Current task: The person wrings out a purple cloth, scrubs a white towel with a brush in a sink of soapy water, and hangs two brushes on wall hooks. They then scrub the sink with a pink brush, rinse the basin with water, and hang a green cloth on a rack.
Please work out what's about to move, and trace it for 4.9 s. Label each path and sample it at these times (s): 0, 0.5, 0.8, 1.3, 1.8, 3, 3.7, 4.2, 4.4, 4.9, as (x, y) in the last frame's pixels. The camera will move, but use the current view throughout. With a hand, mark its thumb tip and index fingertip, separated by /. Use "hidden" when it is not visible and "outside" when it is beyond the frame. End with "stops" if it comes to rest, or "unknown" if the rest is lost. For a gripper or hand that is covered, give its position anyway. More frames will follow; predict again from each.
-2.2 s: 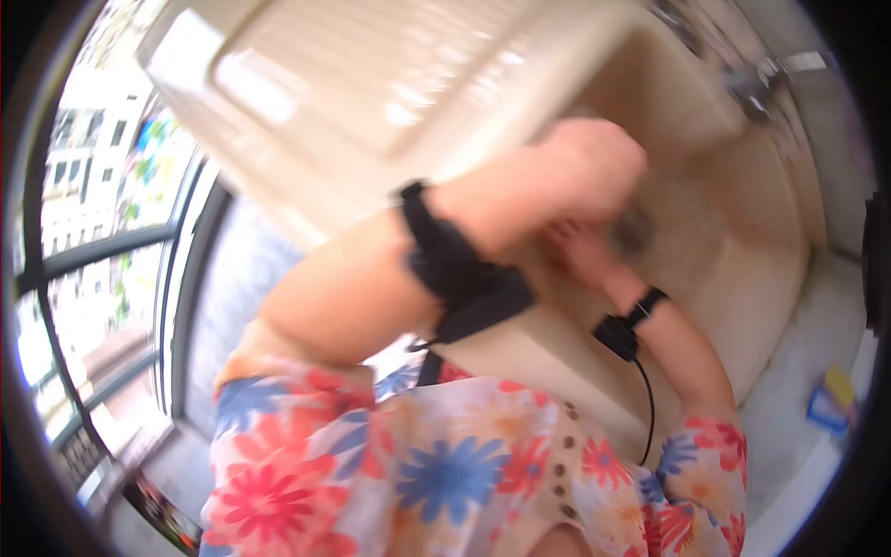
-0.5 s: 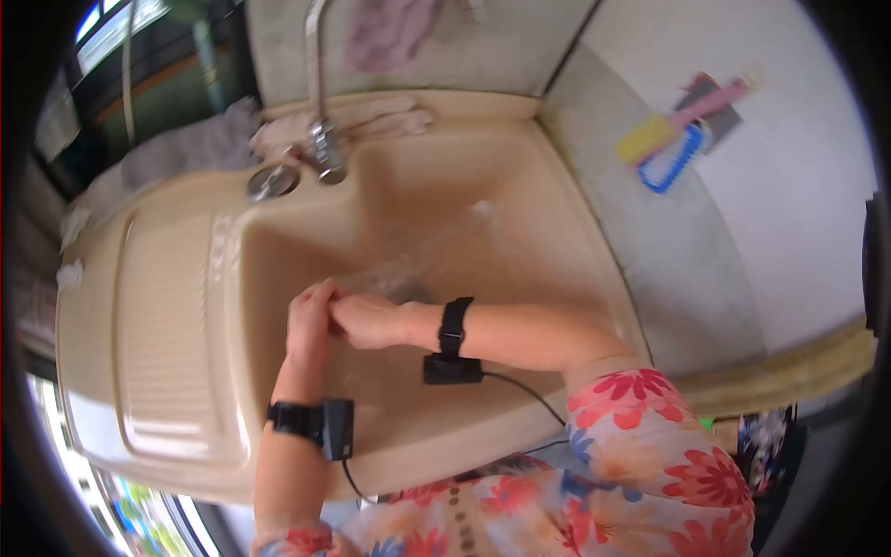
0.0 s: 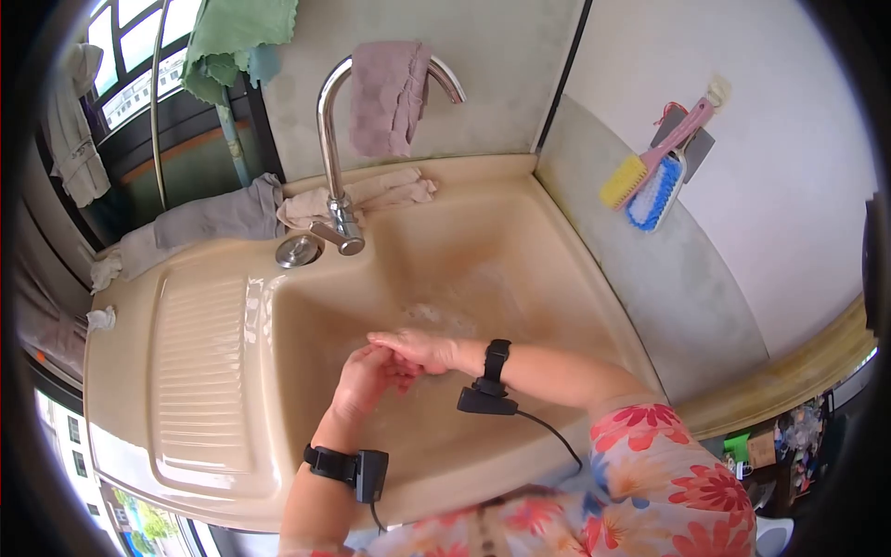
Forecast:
green cloth: (234, 35) (234, 35) (234, 35) (234, 35) (234, 35) (242, 32) (554, 538) outside outside (534, 545)
left hand: (390, 346)/(406, 350) (389, 361)/(391, 355) (389, 362)/(391, 357) (394, 364)/(399, 356) (411, 369)/(416, 361) (216, 112)/(225, 111) outside/(540, 541) outside outside/(537, 553) (530, 505)/(542, 505)
right hand: (372, 334)/(369, 357) (372, 50)/(372, 29) (369, 64)/(370, 36) (429, 301)/(419, 282) (465, 416)/(458, 388) (551, 465)/(546, 448) (562, 494)/(531, 472) outside (492, 545)/(478, 534) (513, 536)/(500, 521)

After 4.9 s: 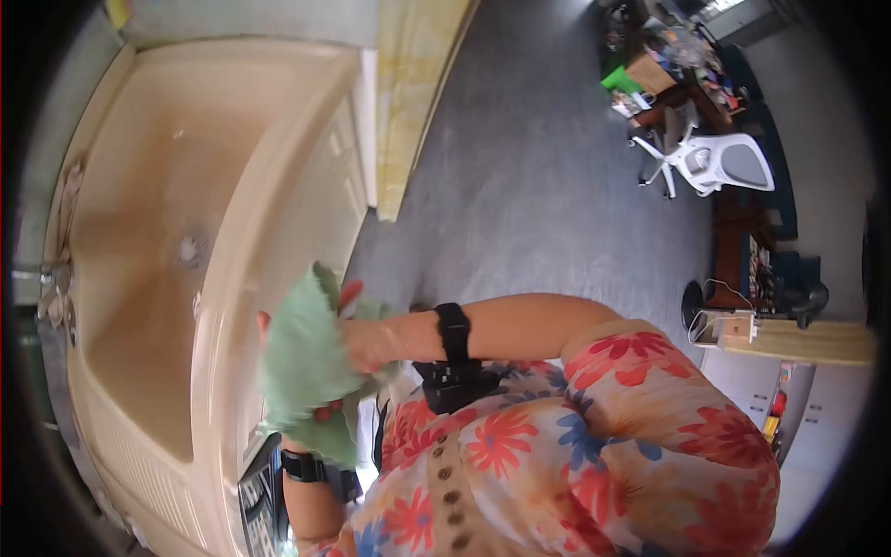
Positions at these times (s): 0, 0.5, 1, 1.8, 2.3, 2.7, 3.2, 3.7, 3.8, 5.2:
green cloth: (309, 362) (326, 245) (207, 363) (164, 554) (148, 494) (120, 462) hidden hidden hidden hidden
left hand: (278, 310)/(308, 292) (313, 244)/(339, 218) (186, 388)/(183, 350) unknown
right hand: (314, 356)/(297, 347) (320, 242)/(318, 239) (219, 335)/(205, 337) (110, 465)/(125, 473) (77, 397)/(84, 395) (49, 351)/(51, 342) unknown

